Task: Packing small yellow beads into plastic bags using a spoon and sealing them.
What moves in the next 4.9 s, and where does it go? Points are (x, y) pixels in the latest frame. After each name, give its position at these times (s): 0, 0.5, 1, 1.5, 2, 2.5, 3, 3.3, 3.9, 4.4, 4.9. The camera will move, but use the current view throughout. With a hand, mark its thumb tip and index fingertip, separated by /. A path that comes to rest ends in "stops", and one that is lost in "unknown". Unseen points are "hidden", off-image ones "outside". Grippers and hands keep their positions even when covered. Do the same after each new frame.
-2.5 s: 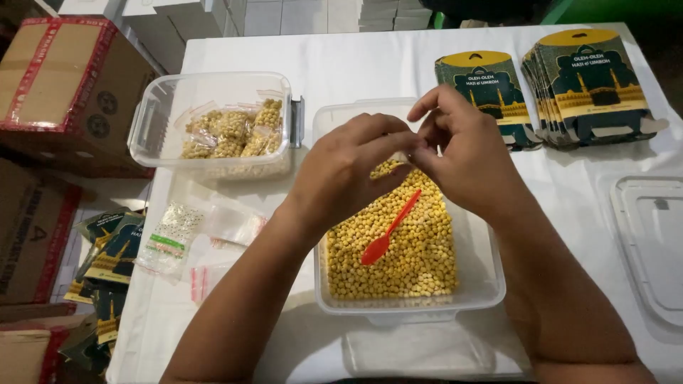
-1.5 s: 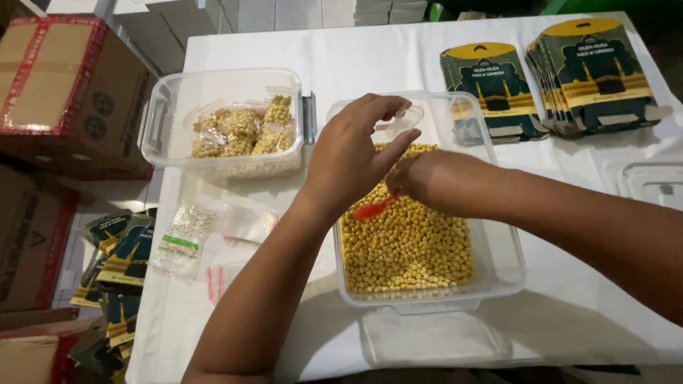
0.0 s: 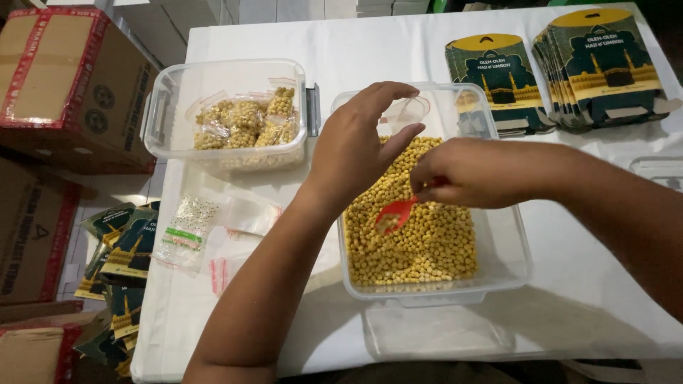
red plastic spoon: (413, 202) (505, 126) (505, 115) (446, 171) (418, 222) (513, 124) (497, 113) (497, 109) (411, 227) (457, 185) (512, 103)
small clear zip bag: (401, 115) (411, 138) (415, 143) (410, 110) (407, 109) (411, 132) (413, 138) (413, 142) (407, 107) (408, 112) (417, 136)
left hand: (417, 129)/(413, 93) (432, 146)/(427, 118) (437, 158)/(430, 122) (426, 121)/(416, 94) (422, 122)/(413, 87) (430, 145)/(421, 109) (435, 148)/(426, 118) (436, 149)/(427, 118) (420, 114)/(409, 88) (425, 123)/(414, 99) (438, 152)/(428, 117)
right hand: (421, 200)/(432, 211) (517, 133)/(512, 122) (516, 107)/(532, 121) (454, 174)/(449, 178) (425, 221)/(429, 229) (533, 128)/(523, 118) (507, 108)/(518, 116) (514, 106)/(520, 114) (419, 226)/(409, 224) (467, 186)/(466, 195) (527, 101)/(523, 96)

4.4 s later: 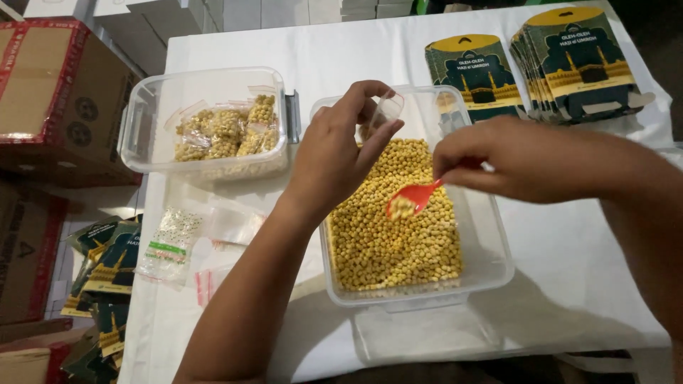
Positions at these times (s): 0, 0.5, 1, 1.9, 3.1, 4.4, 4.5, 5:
red plastic spoon: (435, 186) (481, 102) (469, 113) (412, 213) (483, 105) (404, 202) (396, 223) (426, 204)
small clear zip bag: (383, 114) (395, 138) (394, 140) (387, 111) (395, 141) (393, 126) stops
left hand: (400, 125)/(389, 101) (416, 153)/(404, 118) (416, 152)/(400, 118) (400, 125)/(389, 94) (416, 148)/(404, 124) (404, 142)/(399, 108) (405, 142)/(398, 107) (401, 141)/(401, 92)
right hand: (447, 185)/(447, 195) (499, 99)/(496, 94) (496, 110)/(508, 122) (423, 205)/(418, 214) (498, 99)/(499, 97) (420, 201)/(425, 203) (414, 214)/(419, 214) (436, 198)/(428, 204)

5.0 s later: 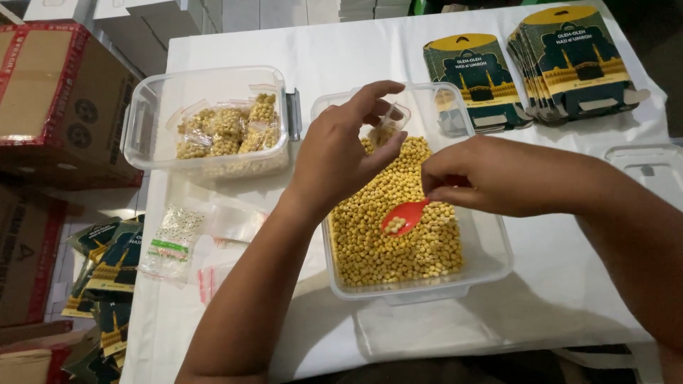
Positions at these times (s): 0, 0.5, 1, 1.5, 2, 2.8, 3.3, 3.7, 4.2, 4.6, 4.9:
red plastic spoon: (426, 202) (419, 197) (421, 206) (491, 103) (469, 133) (376, 209) stops
small clear zip bag: (387, 125) (387, 134) (387, 133) (391, 137) (389, 131) (394, 120) (394, 114) (391, 121) (394, 126) (398, 130) (400, 133)
left hand: (401, 139)/(400, 91) (409, 146)/(403, 107) (409, 143)/(405, 103) (412, 145)/(406, 107) (408, 139)/(404, 103) (385, 106)/(383, 108) (384, 103)/(381, 104) (383, 105)/(379, 110) (388, 113)/(385, 113) (390, 117)/(390, 118) (392, 120)/(390, 121)
right hand: (436, 195)/(428, 202) (433, 192)/(444, 203) (429, 203)/(432, 213) (506, 98)/(507, 92) (477, 127)/(488, 139) (394, 126)/(407, 98) (416, 94)/(417, 96) (408, 102)/(411, 105) (406, 107)/(409, 110) (407, 111)/(408, 115) (406, 119)/(407, 120)

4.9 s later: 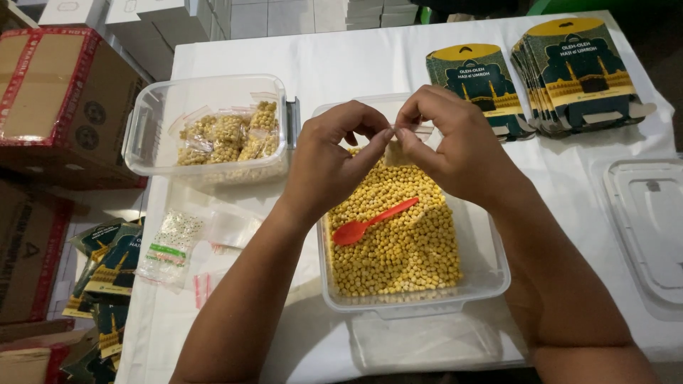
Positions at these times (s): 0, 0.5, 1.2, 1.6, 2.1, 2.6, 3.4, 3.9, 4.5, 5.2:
small clear zip bag: (399, 144) (387, 135) (257, 97) (265, 113) stops
small clear zip bag: hidden hidden hidden hidden (253, 297) (242, 290) (400, 159) (408, 124) (412, 119) (406, 128)
left hand: (389, 133)/(387, 135) (374, 119)/(371, 124) (261, 85)/(219, 53) (267, 111)/(266, 127) (257, 304)/(254, 279) (245, 302)/(245, 298) (397, 177)/(396, 90) (391, 118)/(397, 73) (414, 121)/(411, 117) (404, 127)/(393, 140)
right hand: (403, 133)/(404, 133) (409, 117)/(413, 124) (389, 127)/(396, 128) (384, 136)/(391, 136) (376, 157)/(389, 154) (378, 160)/(389, 158) (400, 177)/(406, 145) (420, 122)/(420, 127) (401, 123)/(413, 128) (407, 129)/(414, 136)

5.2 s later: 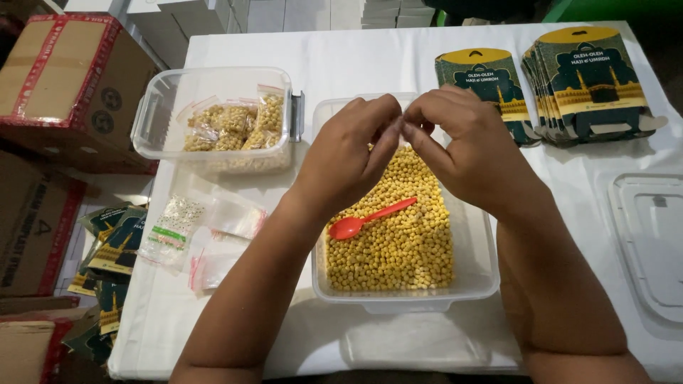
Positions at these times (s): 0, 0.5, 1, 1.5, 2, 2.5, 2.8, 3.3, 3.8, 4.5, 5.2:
red plastic spoon: (370, 218) (370, 218) (370, 218) (370, 218) (370, 218) (370, 218) (370, 221) (377, 214) (384, 209) (379, 232) (383, 243)
small clear zip bag: (402, 128) (403, 129) (416, 125) (418, 130) (428, 136) (391, 123) (378, 120) (372, 118) (371, 121) (377, 125) (380, 133)
left hand: (400, 126)/(389, 139) (396, 130)/(385, 137) (419, 133)/(423, 98) (423, 131)/(434, 98) (431, 139)/(440, 108) (413, 137)/(405, 104) (398, 125)/(389, 98) (394, 122)/(381, 89) (394, 125)/(380, 93) (397, 134)/(388, 92) (395, 144)/(393, 108)
right hand: (404, 129)/(411, 137) (408, 124)/(424, 139) (415, 119)/(426, 117) (417, 118)/(426, 126) (414, 115)/(443, 127) (443, 131)/(442, 141) (391, 216)/(390, 211) (395, 182)/(395, 181) (406, 209)/(394, 218) (393, 230)/(389, 236) (389, 241)/(388, 244)

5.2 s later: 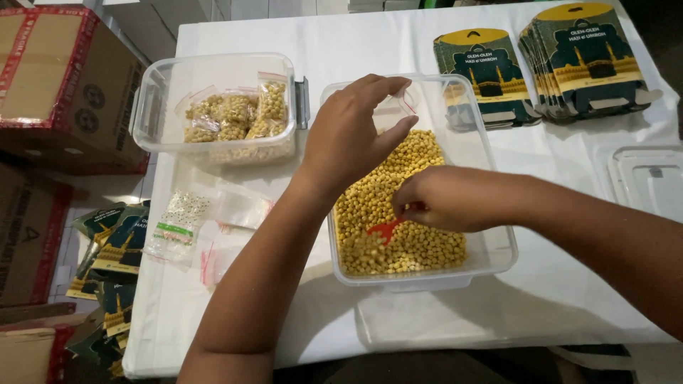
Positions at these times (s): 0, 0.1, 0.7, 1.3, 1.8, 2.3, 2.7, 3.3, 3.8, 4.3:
red plastic spoon: (398, 221) (406, 211) (475, 157) (498, 119) (491, 129) (403, 211) (440, 179) (511, 98) (505, 97) (430, 190)
small clear zip bag: (394, 109) (394, 110) (401, 136) (411, 143) (403, 118) (401, 97) (401, 100) (414, 126) (415, 129) (406, 95)
left hand: (409, 119)/(406, 83) (408, 120)/(406, 84) (421, 138)/(417, 118) (433, 156)/(431, 126) (423, 131)/(413, 96) (417, 110)/(407, 74) (421, 112)/(415, 79) (436, 137)/(430, 104) (435, 142)/(432, 108) (421, 106)/(413, 76)
right hand: (405, 218)/(402, 222) (415, 206)/(411, 214) (491, 156)/(482, 158) (513, 114)/(520, 111) (508, 139)/(506, 145) (412, 207)/(409, 217) (449, 177)/(453, 185) (523, 93)/(524, 93) (532, 88)/(538, 101) (443, 197)/(436, 188)

